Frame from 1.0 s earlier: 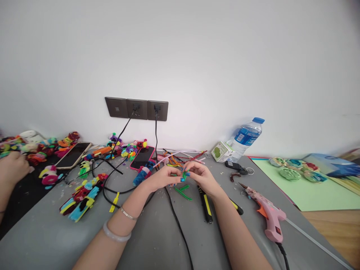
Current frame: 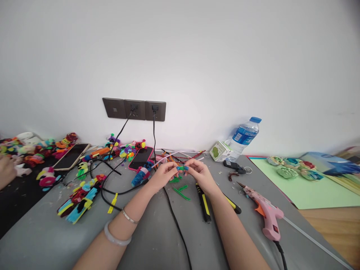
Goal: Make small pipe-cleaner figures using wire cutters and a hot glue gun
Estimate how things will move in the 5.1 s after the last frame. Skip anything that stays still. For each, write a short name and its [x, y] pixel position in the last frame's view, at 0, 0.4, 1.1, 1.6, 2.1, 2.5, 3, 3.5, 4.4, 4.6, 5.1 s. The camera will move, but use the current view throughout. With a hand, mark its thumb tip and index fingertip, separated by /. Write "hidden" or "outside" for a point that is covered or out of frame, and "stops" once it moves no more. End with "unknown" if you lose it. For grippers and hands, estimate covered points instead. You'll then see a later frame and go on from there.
pink hot glue gun: [267, 209] [267, 209] [267, 209] [267, 209] [267, 209] [267, 209] [267, 209] [267, 209] [269, 207] [275, 192] [222, 167]
left hand: [181, 168]/[179, 174] [179, 171]/[181, 169] [179, 170]/[182, 172] [178, 170]/[180, 168] [180, 170]/[178, 164] [179, 167]/[180, 165] [180, 170]/[178, 166] [180, 170]/[178, 168] [179, 168]/[176, 166] [179, 167]/[176, 166] [175, 165]/[174, 164]
right hand: [185, 167]/[185, 167] [185, 167]/[185, 168] [185, 167]/[187, 170] [184, 168]/[185, 167] [183, 170]/[185, 169] [185, 167]/[185, 166] [185, 168]/[186, 167] [191, 161]/[191, 163] [261, 212]/[271, 224] [261, 200]/[263, 208] [219, 176]/[212, 180]

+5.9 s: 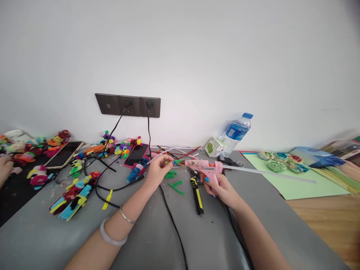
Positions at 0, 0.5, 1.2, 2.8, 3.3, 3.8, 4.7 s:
pink hot glue gun: [206, 167] [206, 167] [207, 167] hidden [265, 203] [256, 201] [253, 201]
right hand: [204, 177]/[202, 184] [204, 177]/[210, 191] [205, 177]/[211, 190] unknown

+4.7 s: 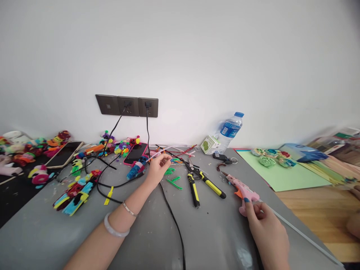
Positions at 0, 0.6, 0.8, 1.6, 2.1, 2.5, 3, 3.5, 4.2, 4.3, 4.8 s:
black and yellow wire cutters: [195, 174] [195, 174] [195, 174] [195, 174] [195, 174] [195, 174] [195, 174] [195, 174] [195, 174] [195, 175] [206, 174]
right hand: [245, 202]/[252, 216] [249, 205]/[250, 213] [248, 204]/[249, 213] [248, 204]/[249, 212] [249, 204]/[249, 212] [249, 204]/[249, 213] [249, 204]/[250, 213] [249, 204]/[249, 212] [193, 191]/[201, 175] [197, 192]/[202, 176] [202, 190]/[204, 173]

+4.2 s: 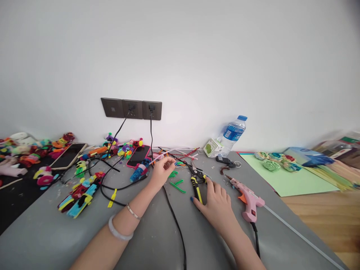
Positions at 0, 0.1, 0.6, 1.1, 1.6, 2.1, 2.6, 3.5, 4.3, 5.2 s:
black and yellow wire cutters: [198, 178] [199, 178] [210, 178] [198, 180] [196, 182] [195, 183] [196, 181] [197, 181] [200, 179] [195, 183]
right hand: [196, 195]/[204, 178] [200, 195]/[205, 179] [206, 193]/[207, 176] [199, 193]/[198, 175] [198, 194]/[195, 177] [198, 195]/[194, 179] [198, 192]/[196, 182] [198, 192]/[198, 182] [199, 191]/[200, 178] [198, 195]/[194, 180]

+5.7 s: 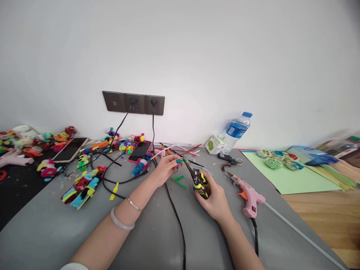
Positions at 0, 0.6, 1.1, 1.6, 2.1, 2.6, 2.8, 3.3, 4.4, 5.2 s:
small green pipe-cleaner piece: [182, 160] [180, 158] [172, 152] [176, 155] hidden hidden hidden hidden hidden hidden
black and yellow wire cutters: [199, 179] [205, 176] [202, 172] [198, 173] [200, 173] [197, 175] [191, 178] stops
left hand: [180, 161]/[180, 160] [179, 159]/[178, 158] [173, 154]/[170, 151] [175, 157]/[173, 154] [177, 159]/[177, 160] [172, 156]/[175, 157] [169, 151]/[174, 154] [175, 162]/[175, 163] [168, 155]/[169, 154] [172, 162]/[173, 164]
right hand: [198, 190]/[197, 177] [201, 186]/[203, 175] [201, 183]/[204, 168] [199, 183]/[202, 168] [200, 183]/[203, 167] [198, 187]/[198, 169] [197, 191]/[192, 171] stops

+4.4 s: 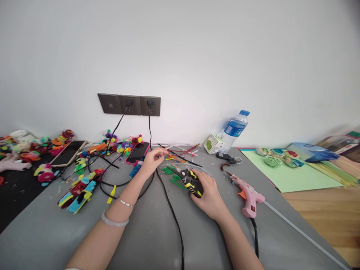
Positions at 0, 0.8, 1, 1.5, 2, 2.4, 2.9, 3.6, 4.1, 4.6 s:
left hand: [166, 156]/[167, 155] [170, 164]/[170, 165] [170, 163]/[170, 165] [163, 152]/[161, 157] [165, 156]/[165, 155] [170, 162]/[170, 165] [169, 163]/[169, 165] [167, 158]/[166, 161] [164, 154]/[165, 150] [170, 161]/[168, 166]

